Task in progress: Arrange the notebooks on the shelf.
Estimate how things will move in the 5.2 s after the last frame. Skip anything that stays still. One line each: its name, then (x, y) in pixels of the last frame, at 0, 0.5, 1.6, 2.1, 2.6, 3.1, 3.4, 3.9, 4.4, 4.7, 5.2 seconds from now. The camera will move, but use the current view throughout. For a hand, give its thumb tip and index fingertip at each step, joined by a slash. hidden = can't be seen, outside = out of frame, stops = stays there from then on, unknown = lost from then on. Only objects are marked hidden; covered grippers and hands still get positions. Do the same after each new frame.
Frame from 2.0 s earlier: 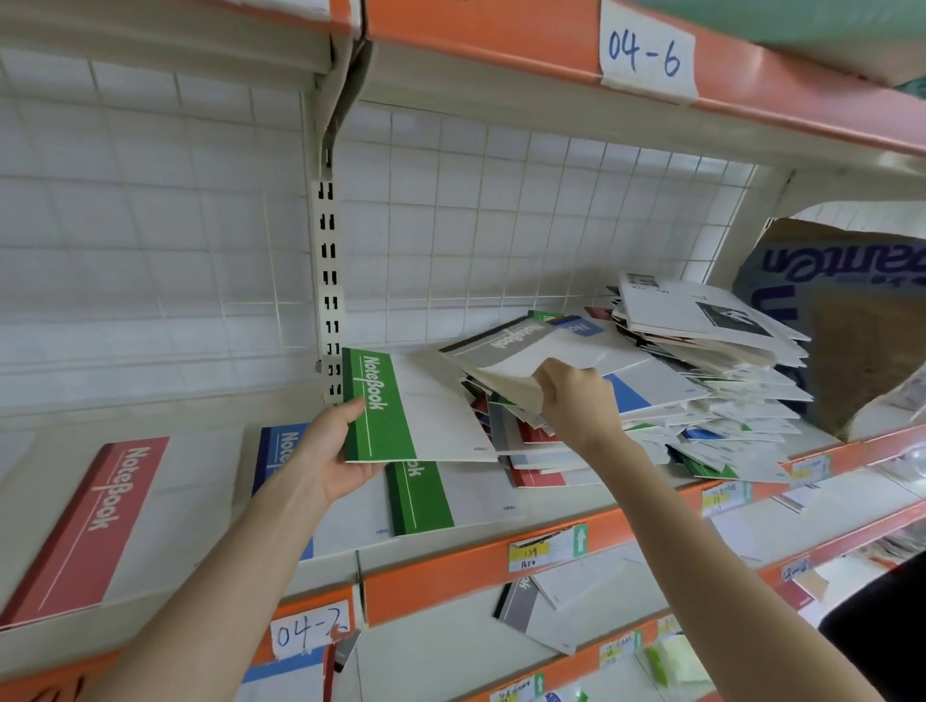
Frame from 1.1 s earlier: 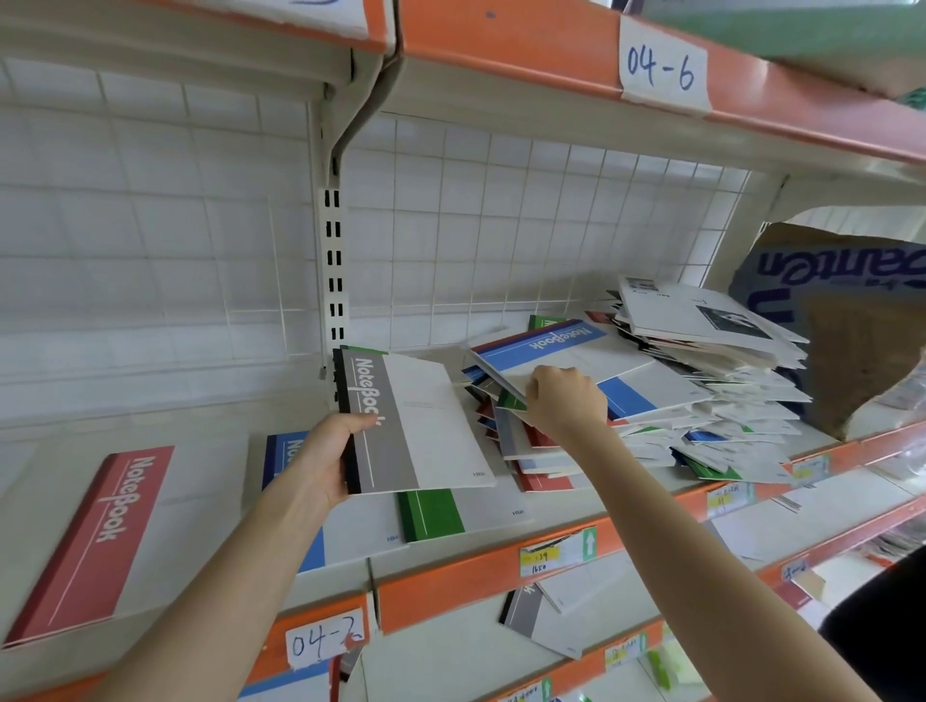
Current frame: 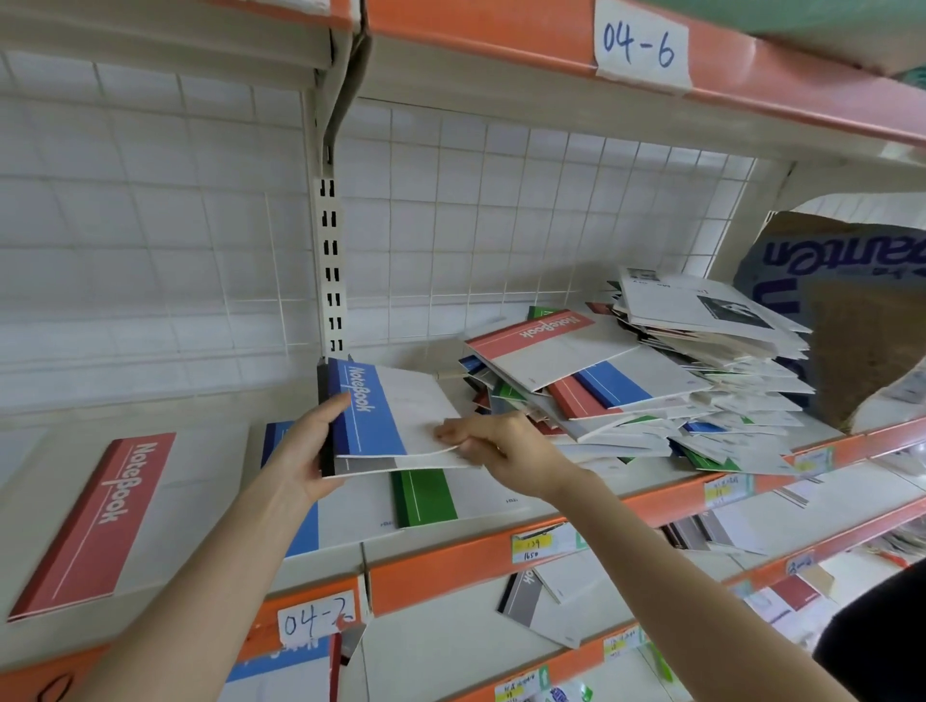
red-striped notebook: (553, 346) (557, 344) (440, 414) (442, 413) (417, 461) (420, 473) (423, 477) (422, 487) (427, 480) (406, 519) (226, 610)
blue-striped notebook: (639, 376) (639, 376) (620, 355) (508, 367) (440, 411) (449, 417) (455, 421) (461, 433) (475, 474) (464, 533) (280, 619)
red-striped notebook: (576, 398) (576, 398) (576, 398) (576, 398) (601, 360) (607, 366) (610, 365) (623, 361) (494, 427) (458, 461) (324, 515)
left hand: (360, 394)/(370, 401) (358, 421)/(356, 420) (408, 415)/(406, 409) (428, 401)/(429, 397) (416, 410)/(416, 405) (420, 415)/(418, 411) (421, 417)/(421, 412) (418, 423)/(415, 421) (403, 405)/(414, 416) (386, 431)/(388, 434) (243, 502)/(259, 512)
right hand: (459, 441)/(446, 438) (512, 377)/(524, 364) (592, 381)/(600, 379) (519, 385)/(517, 387) (536, 390)/(533, 380) (561, 427)/(552, 385) (565, 419)/(560, 384) (575, 373)/(579, 370) (509, 449)/(476, 432) (459, 448)/(451, 445) (369, 491)/(375, 490)

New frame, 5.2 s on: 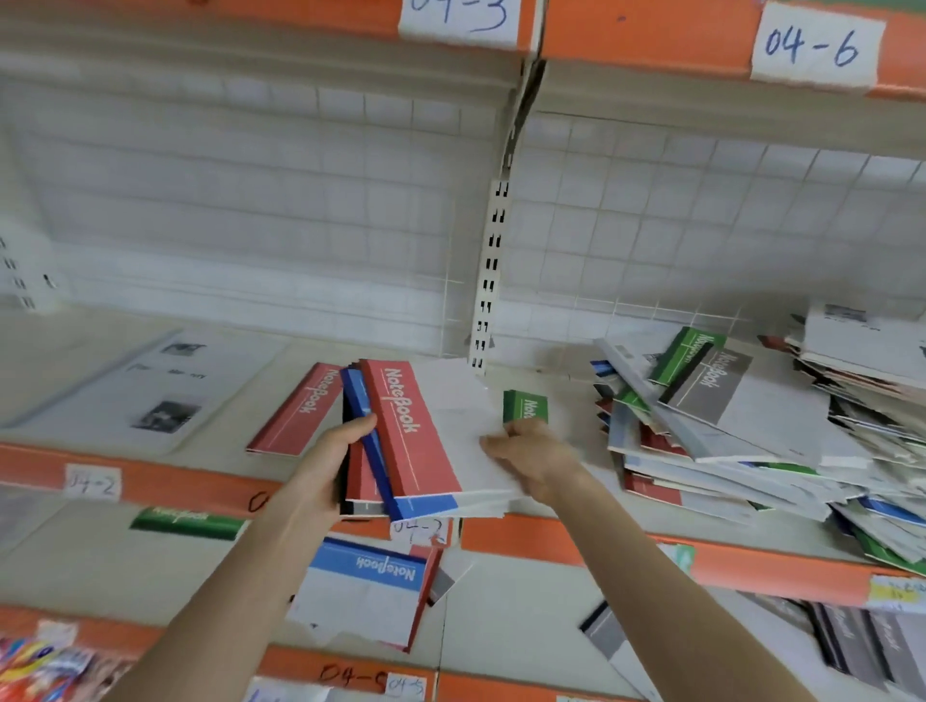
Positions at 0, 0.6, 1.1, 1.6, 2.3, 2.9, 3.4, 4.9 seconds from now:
blue-striped notebook: hidden hidden hidden hidden hidden hidden (279, 386) (442, 419)
red-striped notebook: (362, 475) (119, 412) (62, 386) (209, 376) (299, 374) (325, 378) (338, 387) hidden
blue-striped notebook: (394, 485) (151, 368) (90, 354) (261, 368) (347, 408) stops
red-striped notebook: (438, 427) (317, 397) (249, 373) (249, 373) (249, 373) (249, 373) hidden hidden
left hand: (387, 417)/(395, 429) (182, 382)/(185, 372) (149, 370)/(158, 368) (267, 381)/(277, 369) (301, 396)/(311, 372) (336, 399)/(330, 371) (251, 385)/(254, 377) (290, 394)/(297, 372)
right hand: (479, 446)/(483, 446) (418, 414)/(428, 409) (354, 417)/(378, 417) (383, 415)/(382, 420) (483, 445)/(490, 445) (402, 410)/(409, 425) (410, 406)/(420, 403) (504, 451)/(492, 450)

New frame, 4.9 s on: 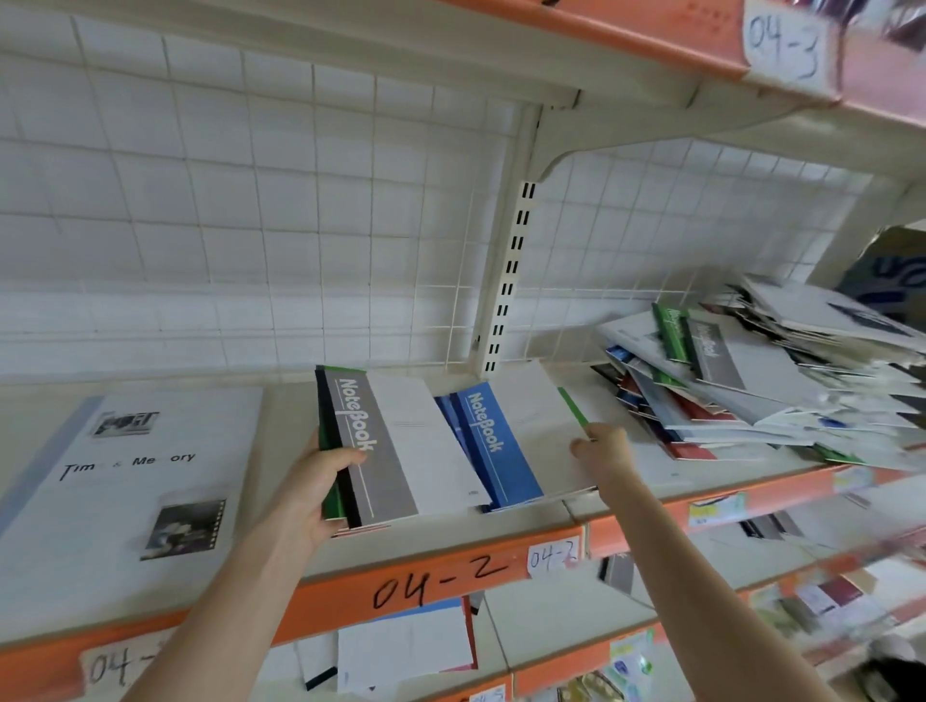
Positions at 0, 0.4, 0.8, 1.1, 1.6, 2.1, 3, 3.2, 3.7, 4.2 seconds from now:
green-striped notebook: (379, 452) (394, 443) (401, 443) (352, 455) (246, 472) (159, 457) outside outside outside outside
gray-striped notebook: (405, 446) (422, 436) (431, 436) (384, 447) (353, 443) (341, 458) (177, 498) (123, 507) (62, 519) (190, 464)
left hand: (370, 455)/(363, 426) (394, 453)/(376, 419) (402, 445)/(387, 414) (332, 459)/(337, 440) (202, 487)/(200, 456) (92, 484)/(85, 445) outside outside outside outside
right hand: (582, 452)/(578, 456) (556, 447)/(559, 450) (468, 444)/(480, 449) (434, 453)/(431, 448) (402, 442)/(403, 427) (396, 448)/(392, 435) (239, 491)/(240, 464) (210, 494)/(210, 457) (74, 588)/(106, 522) (249, 511)/(235, 493)

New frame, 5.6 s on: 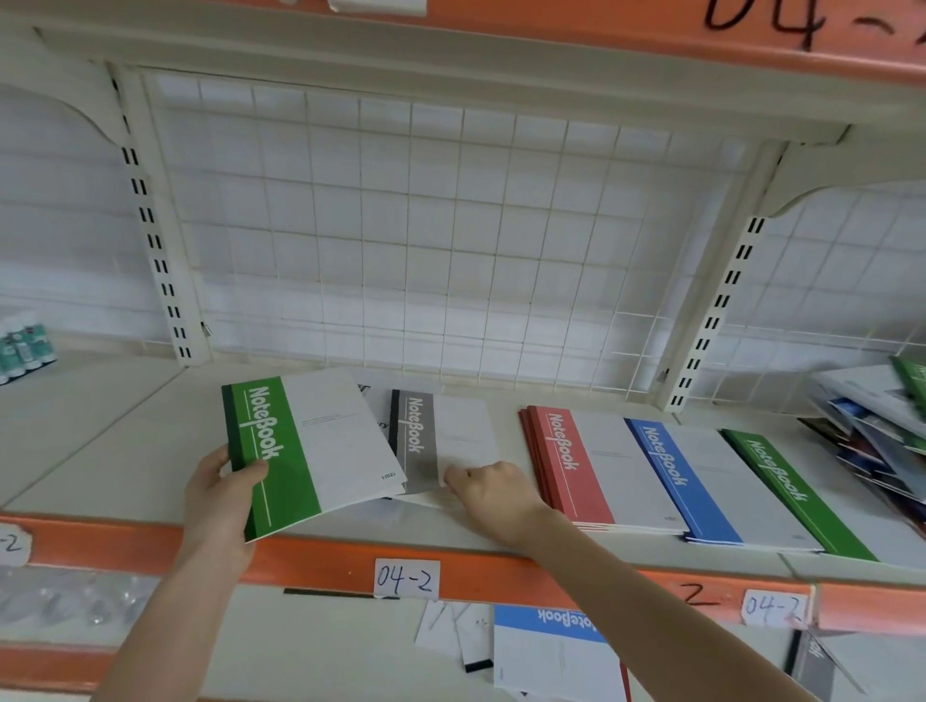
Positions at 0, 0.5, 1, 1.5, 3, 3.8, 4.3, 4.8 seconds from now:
green-striped notebook: (310, 449) (336, 448) (495, 450) (512, 449) (542, 469) (604, 446) (782, 442) outside
gray-striped notebook: (444, 441) (476, 459) (439, 456) (439, 456) (439, 456) (467, 454) stops
large white Time Memory notebook: (369, 507) (369, 507) (332, 439) (330, 438) (295, 450) (255, 437) (255, 437) hidden
left hand: (266, 464)/(253, 438) (292, 458)/(283, 429) (390, 461)/(389, 448) (401, 494)/(381, 449) (324, 478)/(361, 433) (466, 477)/(463, 442) (632, 463)/(625, 459) (757, 480)/(741, 446)
right hand: (465, 477)/(452, 463) (473, 487)/(485, 483) (530, 460)/(515, 447) (554, 457)/(540, 442) (561, 459)/(546, 444) (629, 464)/(615, 446) (736, 489)/(740, 471) outside/(916, 458)

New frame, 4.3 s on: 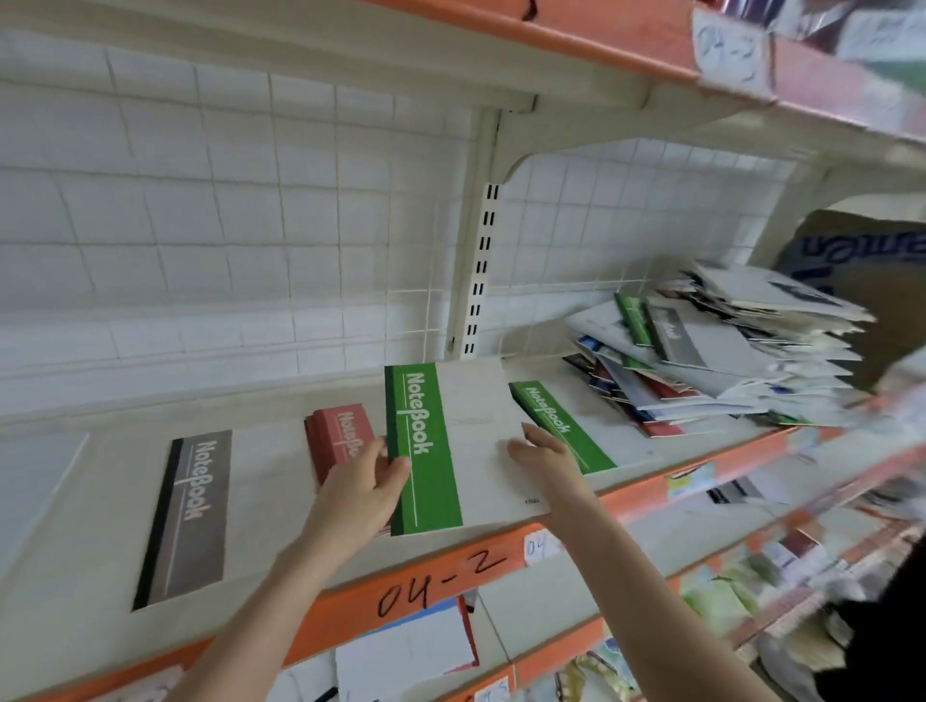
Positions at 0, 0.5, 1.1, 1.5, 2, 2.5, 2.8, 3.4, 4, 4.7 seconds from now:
green-striped notebook: (460, 443) (591, 408) (645, 407) (710, 429) stops
gray-striped notebook: (709, 340) (709, 340) (712, 335) (704, 333) (629, 380) (592, 383) (590, 385) (532, 369) hidden hidden
green-striped notebook: (635, 320) (635, 320) (635, 320) (635, 320) (635, 320) (649, 323) (652, 316) (571, 387) (561, 397) (513, 408)
large white notebook with photo collage: (666, 365) (666, 365) (666, 365) (666, 365) (666, 365) (666, 365) (666, 365) (666, 365) (680, 345) (670, 308)
left hand: (411, 453)/(409, 448) (527, 430)/(511, 402) (629, 448)/(591, 432) (629, 401)/(602, 377) (631, 372)/(641, 370) (593, 387)/(590, 374) (588, 389)/(587, 373) (591, 375)/(584, 373) (586, 398)/(589, 388) (534, 393)/(532, 394)
right hand: (506, 447)/(507, 430) (644, 385)/(627, 378) (720, 356)/(705, 339) (709, 349)/(699, 349) (692, 399)/(667, 400) (664, 342)/(651, 335) (687, 326)/(681, 324) (681, 398)/(650, 401) (696, 408)/(673, 358) (765, 302)/(784, 302)

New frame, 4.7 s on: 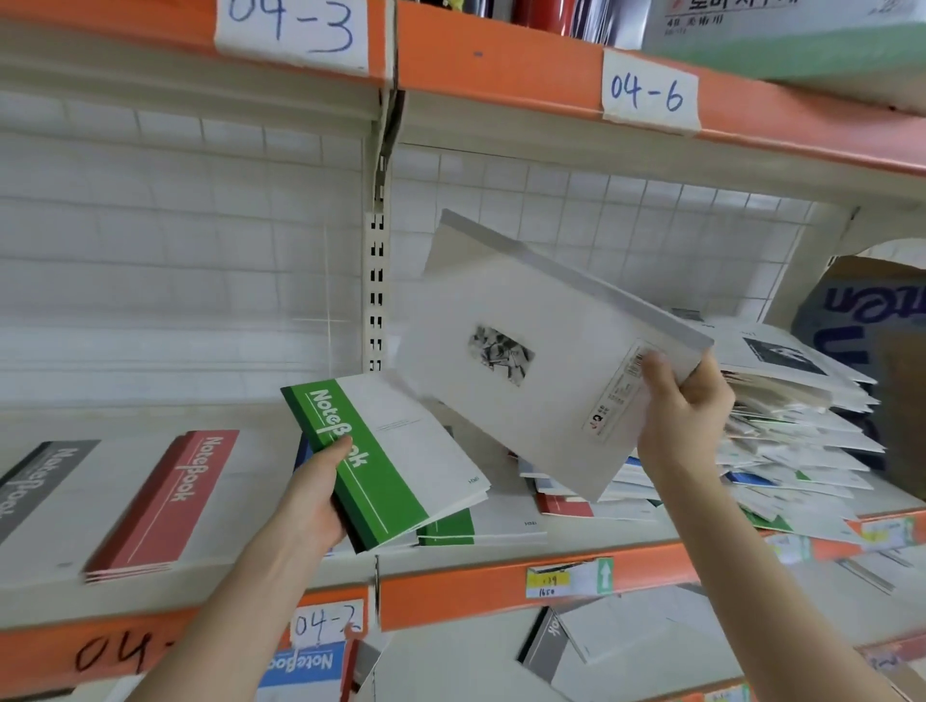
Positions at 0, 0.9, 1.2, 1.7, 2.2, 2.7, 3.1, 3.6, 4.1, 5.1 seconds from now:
gray-striped notebook: hidden hidden hidden hidden hidden hidden hidden hidden outside (235, 488)
green-striped notebook: (388, 454) (246, 550) (176, 594) outside outside outside outside outside outside (432, 501)
large white notebook with photo collage: (547, 355) (275, 488) (217, 513) (86, 500) outside outside outside outside outside hidden
left hand: (361, 438)/(372, 439) (237, 452)/(253, 462) (183, 468)/(197, 477) (13, 505)/(66, 514) outside outside outside outside outside (203, 491)/(214, 476)
right hand: (645, 354)/(651, 355) (330, 526)/(297, 523) (355, 465)/(358, 470) (279, 468)/(266, 460) (93, 463)/(69, 451) outside outside outside outside (465, 493)/(479, 454)

